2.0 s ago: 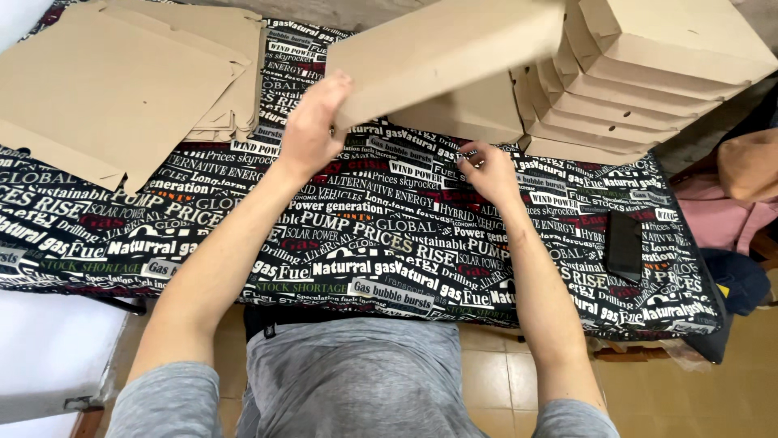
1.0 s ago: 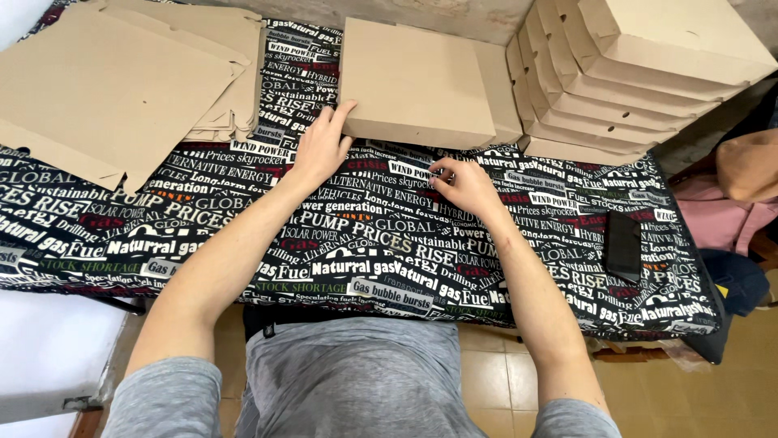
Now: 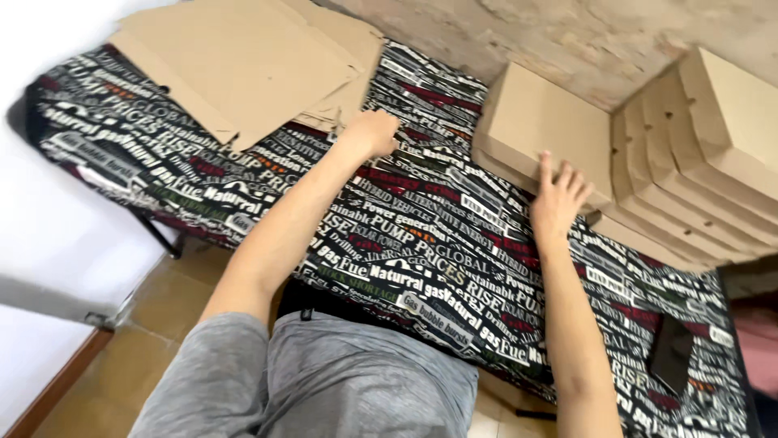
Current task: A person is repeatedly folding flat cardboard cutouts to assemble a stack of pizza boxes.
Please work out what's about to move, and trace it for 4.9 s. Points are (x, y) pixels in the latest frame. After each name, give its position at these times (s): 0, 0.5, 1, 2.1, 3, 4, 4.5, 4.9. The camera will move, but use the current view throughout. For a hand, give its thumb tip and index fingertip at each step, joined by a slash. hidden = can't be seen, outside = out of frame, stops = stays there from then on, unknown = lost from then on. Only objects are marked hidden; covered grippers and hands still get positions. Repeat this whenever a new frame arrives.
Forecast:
closed cardboard pizza box: (550, 134) (651, 118) stops
cardboard pizza box cutout: (237, 63) (234, 57) (237, 41) (500, 64) (440, 151) (427, 150) (426, 151) (413, 153)
left hand: (397, 142)/(391, 132) (284, 113)/(287, 81) (290, 77)/(296, 68) outside (537, 116)/(577, 110) (516, 112)/(535, 111) (511, 121)/(527, 117) (527, 136)/(533, 126)
right hand: (551, 191)/(546, 151) (476, 201)/(473, 185) (471, 204)/(466, 190) (597, 118)/(680, 76) (608, 134)/(600, 113) (533, 141)/(547, 111) (586, 146)/(552, 125) (555, 143)/(567, 95)

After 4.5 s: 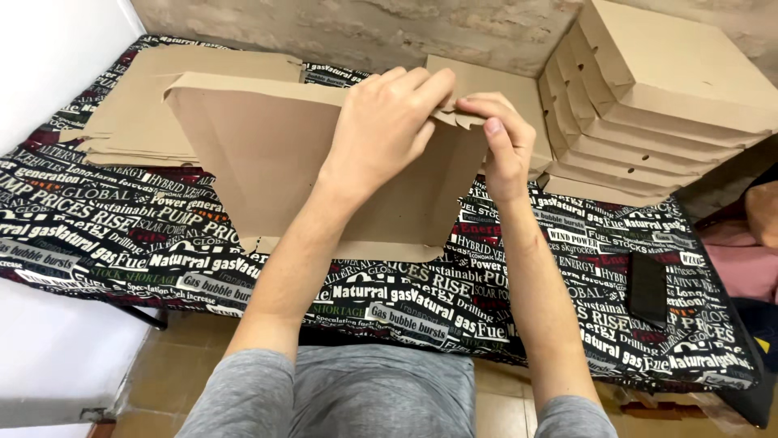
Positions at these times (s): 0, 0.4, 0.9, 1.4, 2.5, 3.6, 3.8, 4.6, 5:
cardboard pizza box cutout: (322, 164) (307, 169) (340, 146) (369, 133) (336, 129) (337, 143) (336, 144) (337, 142) (359, 126)
left hand: (419, 112)/(430, 105) (436, 122)/(437, 112) (359, 75)/(371, 55) (262, 61)/outside (403, 106)/(420, 95) (423, 90)/(454, 75) (421, 93)/(453, 74) (396, 59)/(404, 40) outside/(198, 31)
right hand: (491, 118)/(459, 105) (459, 122)/(460, 74) (468, 167)/(445, 115) (504, 99)/(507, 89) (488, 99)/(455, 90) (493, 107)/(467, 87) (498, 108)/(472, 96) (451, 154)/(452, 102) (513, 100)/(531, 84)

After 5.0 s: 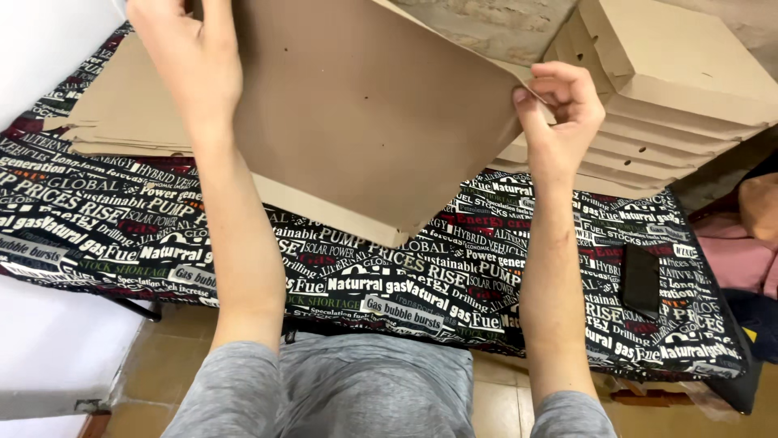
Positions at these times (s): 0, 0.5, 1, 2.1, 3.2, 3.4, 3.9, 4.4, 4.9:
cardboard pizza box cutout: (359, 116) (373, 136) (345, 133) (341, 136) (336, 134) (333, 136) (367, 117) (335, 130) (332, 124)
left hand: outside/(190, 14) (283, 47)/(287, 12) (440, 83)/(467, 68) (472, 112)/(479, 101) (450, 110)/(461, 94) (395, 74)/(430, 48) (228, 11)/outside (442, 95)/(448, 94) (431, 104)/(444, 90)
right hand: (515, 90)/(534, 72) (498, 93)/(505, 90) (510, 106)/(480, 73) (510, 115)/(490, 97) (468, 121)/(491, 101) (449, 155)/(469, 86) (494, 110)/(499, 88) (498, 106)/(478, 83) (488, 101)/(488, 96)

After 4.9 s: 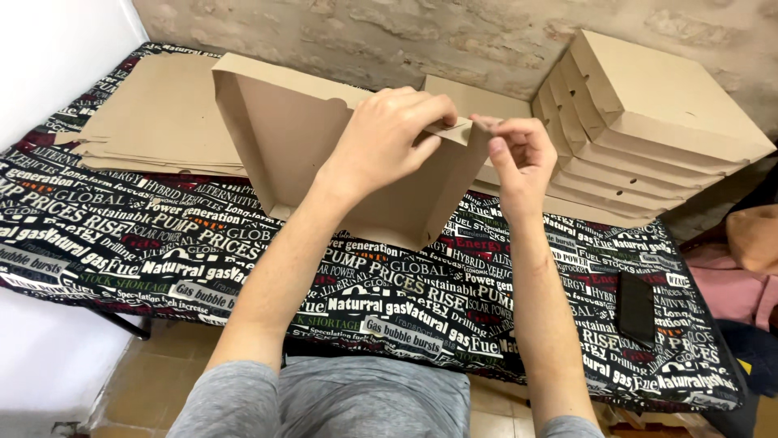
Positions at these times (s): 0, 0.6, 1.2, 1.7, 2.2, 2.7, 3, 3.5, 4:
cardboard pizza box cutout: (343, 152) (338, 154) (316, 134) (348, 119) (460, 117) (451, 118) stops
cardboard pizza box cutout: (164, 112) (164, 112) (164, 112) (164, 112) (164, 112) (171, 111) (172, 107) (168, 102) (59, 44)
left hand: (435, 136)/(449, 124) (440, 148)/(459, 129) (346, 49)/(347, 35) unknown
right hand: (490, 135)/(490, 131) (458, 150)/(467, 141) (425, 194)/(424, 175) (446, 156)/(441, 163) (514, 155)/(535, 152) (425, 189)/(416, 166) (402, 215)/(386, 193) (396, 219)/(383, 196) (389, 220)/(375, 198)

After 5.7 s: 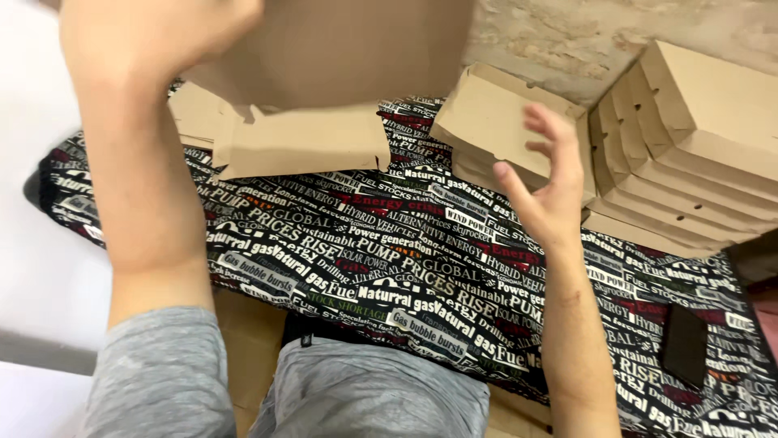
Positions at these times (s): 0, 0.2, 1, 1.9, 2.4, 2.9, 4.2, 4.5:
cardboard pizza box cutout: hidden (387, 136) (415, 165) (396, 172) (432, 111) (445, 133) (396, 174) (397, 158)
right hand: (494, 165)/(531, 108) (526, 178)/(566, 108) (546, 147)/(534, 128) (525, 156)/(522, 113) (606, 133)/(626, 99) (606, 118)/(607, 102) (535, 168)/(547, 130) (557, 145)/(529, 116)

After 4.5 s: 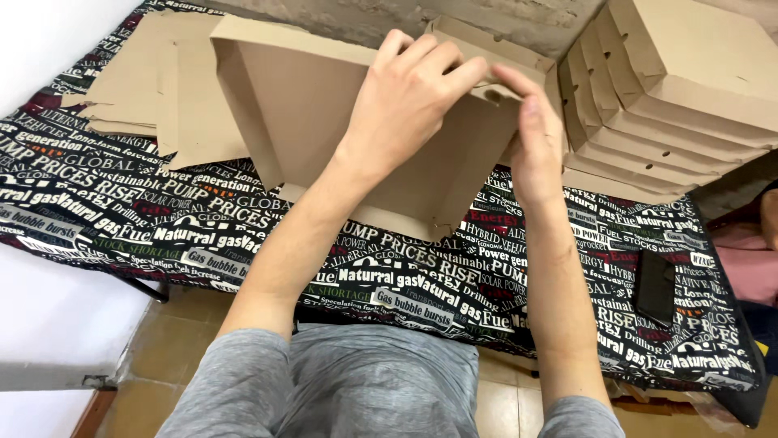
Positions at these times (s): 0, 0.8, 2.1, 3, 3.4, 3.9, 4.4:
cardboard pizza box cutout: (359, 128) (354, 133) (347, 117) (384, 118) (356, 129) (355, 131) (343, 140)
left hand: (430, 76)/(463, 77) (451, 99)/(453, 92) (314, 47)/outside (263, 1)/outside (438, 90)/(470, 80) (451, 108)/(481, 90) (471, 130)/(486, 105)
right hand: (527, 100)/(496, 70) (519, 109)/(517, 100) (476, 187)/(480, 113) (523, 100)/(551, 117) (498, 116)/(500, 93) (520, 113)/(500, 76) (479, 136)/(482, 92)

